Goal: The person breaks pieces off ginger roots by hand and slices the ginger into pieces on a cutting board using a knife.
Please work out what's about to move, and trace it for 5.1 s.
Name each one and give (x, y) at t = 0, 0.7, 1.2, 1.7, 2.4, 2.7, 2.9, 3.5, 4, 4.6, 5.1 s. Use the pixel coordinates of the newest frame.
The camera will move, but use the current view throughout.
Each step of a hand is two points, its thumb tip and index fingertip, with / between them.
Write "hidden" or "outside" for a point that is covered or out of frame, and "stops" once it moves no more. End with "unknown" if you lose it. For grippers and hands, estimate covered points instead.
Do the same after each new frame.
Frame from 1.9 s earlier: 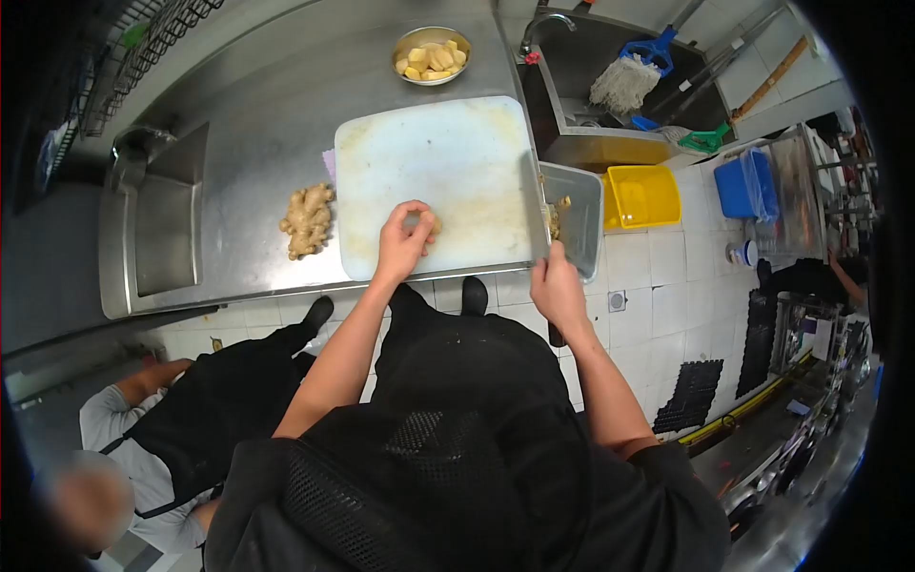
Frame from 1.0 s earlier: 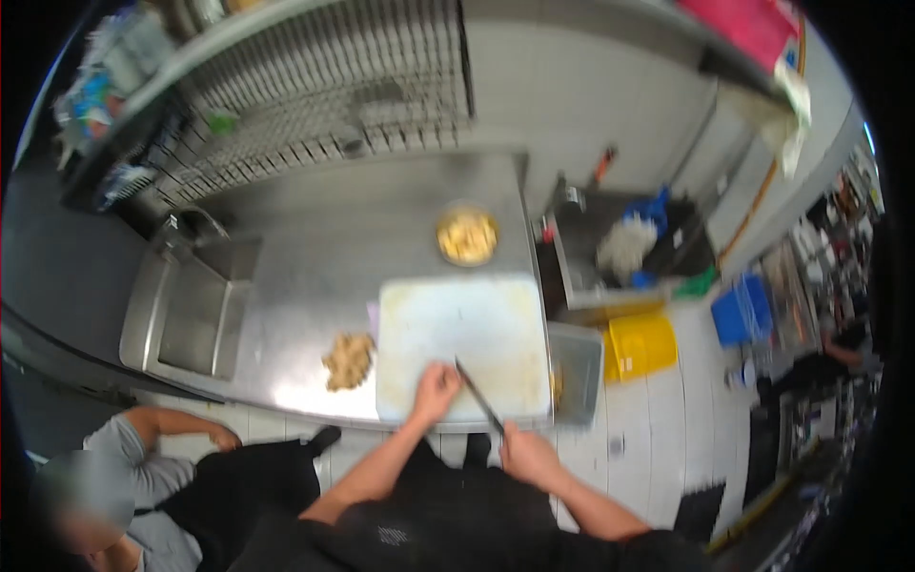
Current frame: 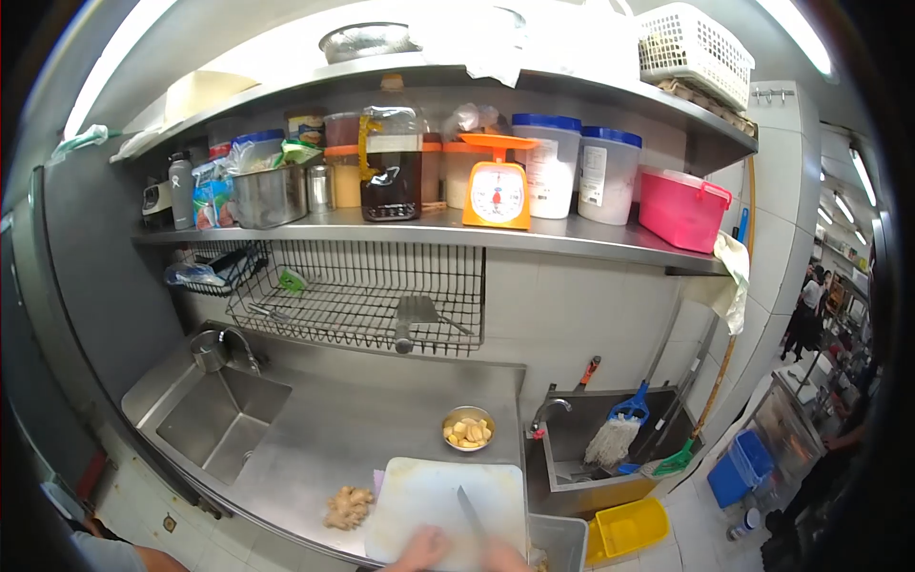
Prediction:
large kitchen knife: (472, 515) (477, 521) (481, 519) (479, 512) (473, 512) (484, 536) (532, 543) (462, 530) (456, 534) (527, 539) (495, 526)
left hand: (449, 540)/(441, 532) (447, 538)/(439, 527) (438, 532)/(438, 522) (440, 530)/(440, 522) (441, 530)/(441, 523) (438, 528)/(438, 522) (439, 529)/(440, 522) (446, 528)/(446, 524) (445, 528)/(445, 524) (446, 527)/(441, 518) (450, 518)/(439, 520)
right hand: (484, 544)/(487, 535) (481, 553)/(489, 551) (484, 551)/(491, 550) (489, 542)/(496, 544) (484, 544)/(490, 546) (493, 558)/(500, 560) (524, 567)/(529, 570) (475, 560)/(482, 562) (473, 570)/(475, 563) (526, 563)/(531, 567) (505, 563)/(505, 553)

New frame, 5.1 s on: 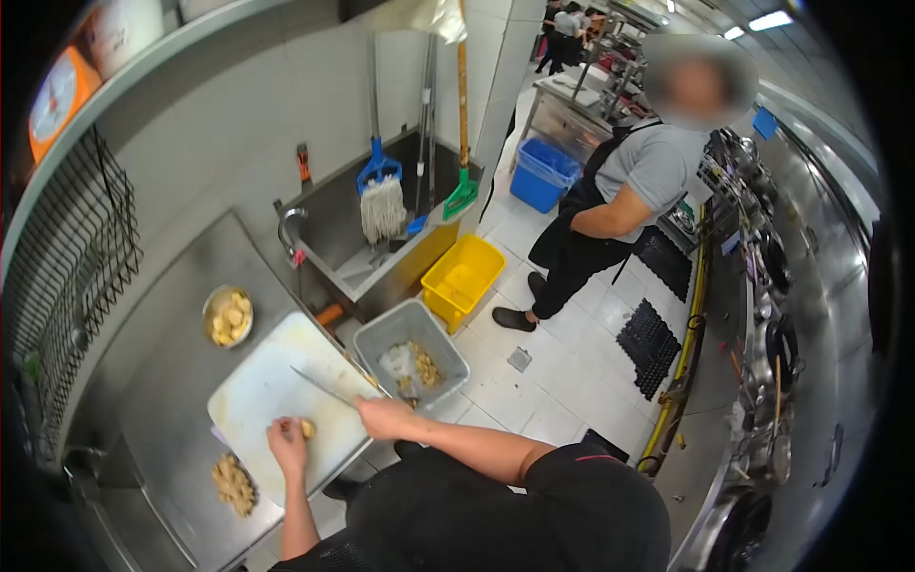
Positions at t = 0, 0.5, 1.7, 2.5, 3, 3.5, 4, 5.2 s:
large kitchen knife: (327, 389) (311, 378) (312, 381) (312, 381) (315, 402) (313, 431) (316, 434) (305, 418)
left hand: (291, 415)/(288, 423) (312, 429)/(298, 420) stops
right hand: (372, 414)/(364, 403) (354, 398)/(347, 390) (355, 405)/(346, 393) (354, 404)/(345, 394) (356, 425)/(353, 415) (366, 456)/(353, 435) (368, 458)/(352, 437) (353, 443)/(349, 432)

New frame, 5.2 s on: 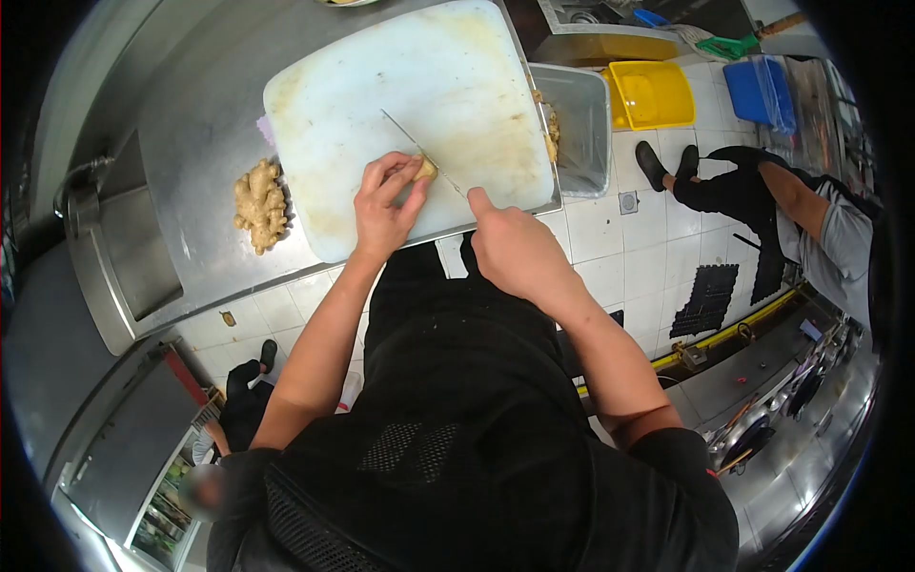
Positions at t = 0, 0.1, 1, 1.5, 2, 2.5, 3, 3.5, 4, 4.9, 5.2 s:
large kitchen knife: (429, 157) (442, 169) (450, 198) (449, 201) (460, 190) (451, 168) (444, 201) (534, 151) (517, 139) (444, 203) (445, 183)
small trimmed ginger piece: (425, 169) (425, 168) (413, 175) (412, 175) (425, 173) (419, 176) (409, 183) (407, 176) (426, 187) stops
left hand: (423, 179)/(421, 157) (422, 179)/(420, 156) (423, 177)/(418, 160) (424, 177)/(418, 158) (427, 176)/(427, 158) (421, 179)/(418, 162) (407, 187)/(401, 166) (418, 175)/(402, 157) (428, 202)/(417, 177) (424, 195)/(418, 181) (424, 194)/(420, 175)
right hand: (485, 231)/(486, 211) (493, 234)/(493, 214) (502, 277)/(504, 249) (500, 280)/(502, 254) (501, 263)/(502, 239) (481, 221)/(480, 210) (475, 242)/(476, 226) (536, 198)/(534, 196) (532, 208)/(535, 195) (507, 270)/(504, 238) (507, 233)/(504, 212)

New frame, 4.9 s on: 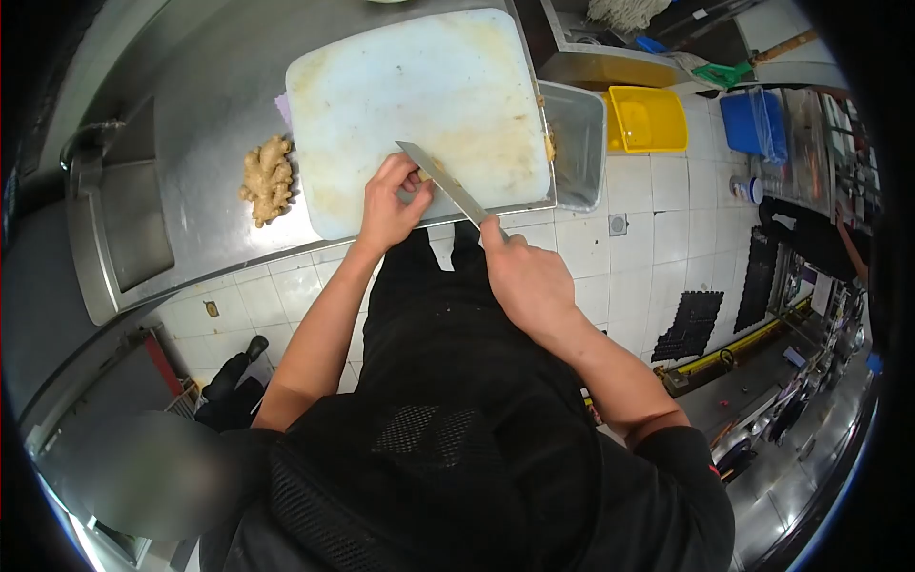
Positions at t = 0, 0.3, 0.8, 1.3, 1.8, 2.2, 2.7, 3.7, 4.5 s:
large kitchen knife: (448, 186) (450, 168) (460, 150) (444, 180) (447, 189) (438, 154) (459, 141) (453, 162) (545, 139)
small trimmed ginger piece: (423, 174) (430, 172) (421, 178) (418, 177) (420, 182) (431, 174) (427, 179) (377, 142) hidden
left hand: (428, 181)/(424, 167) (428, 180)/(426, 161) (414, 187)/(411, 166) (430, 178)/(428, 164) (434, 183)/(427, 163) (436, 176)/(428, 165) (429, 186)/(425, 165) (379, 139)/(365, 129) (284, 65)/(278, 52)
right hand: (502, 254)/(501, 223) (504, 220)/(502, 201) (495, 197)/(502, 191) (496, 252)/(493, 216) (495, 264)/(492, 224) (479, 222)/(479, 195) (487, 193)/(483, 185) (479, 209)/(478, 207) (545, 191)/(548, 187)

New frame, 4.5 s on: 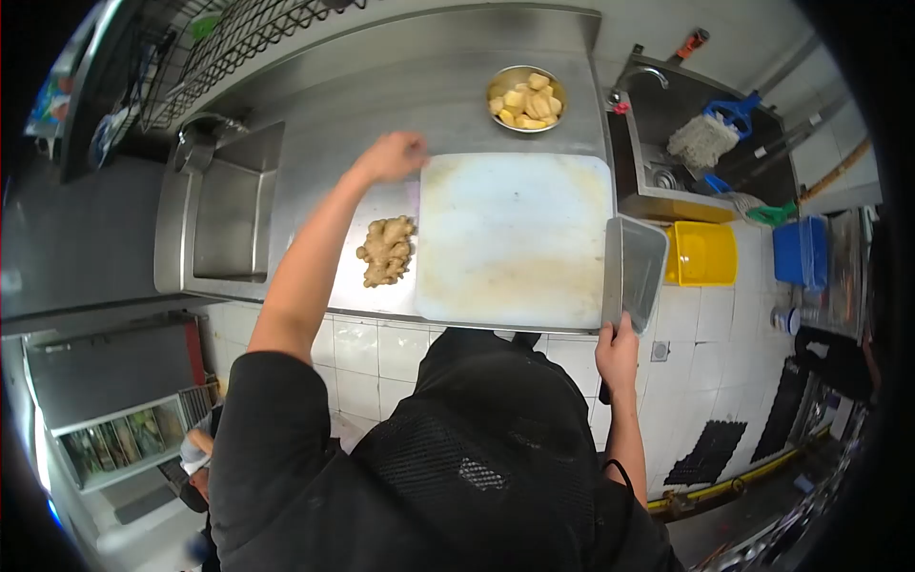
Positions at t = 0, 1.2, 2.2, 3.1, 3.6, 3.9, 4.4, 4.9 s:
large kitchen knife: (613, 279) (552, 235) (529, 288) (516, 296) (519, 299) (522, 304) (571, 217) (554, 219)
large knobbly ginger root: (386, 250) (495, 301) (483, 275) (490, 275) (494, 270) (494, 272) (501, 267) (501, 292)
left hand: (425, 160)/(419, 143) (518, 310)/(518, 278) (480, 263)/(466, 253) (480, 261)/(471, 256) (485, 263)/(472, 255) (485, 263)/(472, 254) (507, 265)/(485, 248) (508, 295)/(503, 261)
right hand: (605, 320)/(608, 317) (518, 273)/(518, 286) (566, 344)/(572, 321) (553, 353)/(556, 338) (558, 346)/(564, 340) (561, 349)/(561, 334) (594, 280)/(596, 262) (514, 275)/(523, 284)

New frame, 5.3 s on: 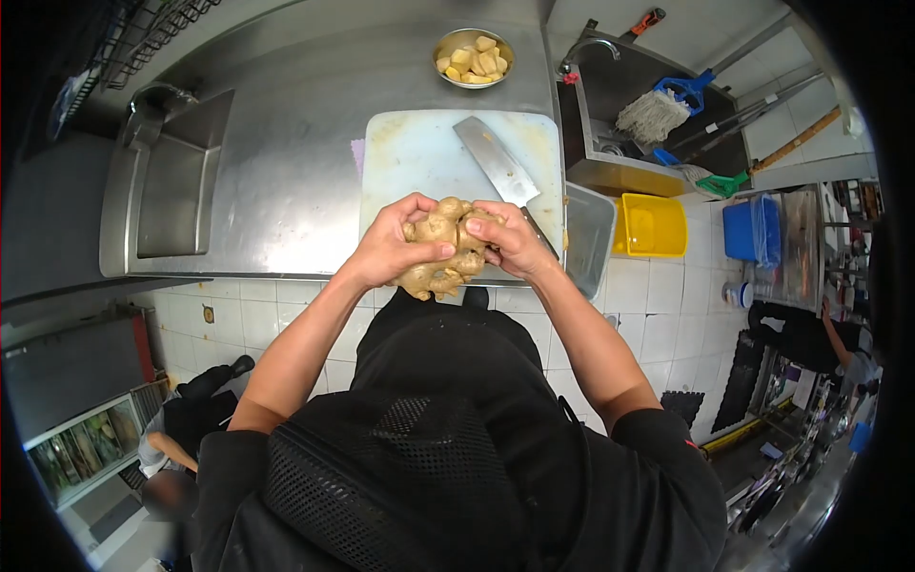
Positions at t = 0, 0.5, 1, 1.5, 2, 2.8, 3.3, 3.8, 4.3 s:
large kitchen knife: (500, 166) (500, 166) (500, 166) (500, 166) (497, 168) (465, 224) (460, 218) (510, 176) (522, 189)
large knobbly ginger root: (443, 247) (449, 245) (451, 244) (451, 232) (436, 196) (436, 197) (433, 196) (429, 199) (380, 180)
left hand: (452, 244)/(447, 214) (456, 243)/(453, 212) (456, 243)/(454, 210) (457, 235)/(451, 202) (430, 213)/(426, 193) (438, 215)/(438, 194) (440, 217)/(437, 196) (435, 218)/(431, 197) (399, 201)/(382, 163)
right hand: (467, 217)/(462, 224) (475, 217)/(466, 223) (476, 215)/(467, 221) (474, 210)/(465, 216) (514, 226)/(526, 196) (505, 296)/(503, 254) (514, 293)/(502, 243) (544, 236)/(545, 210) (532, 237)/(538, 229)

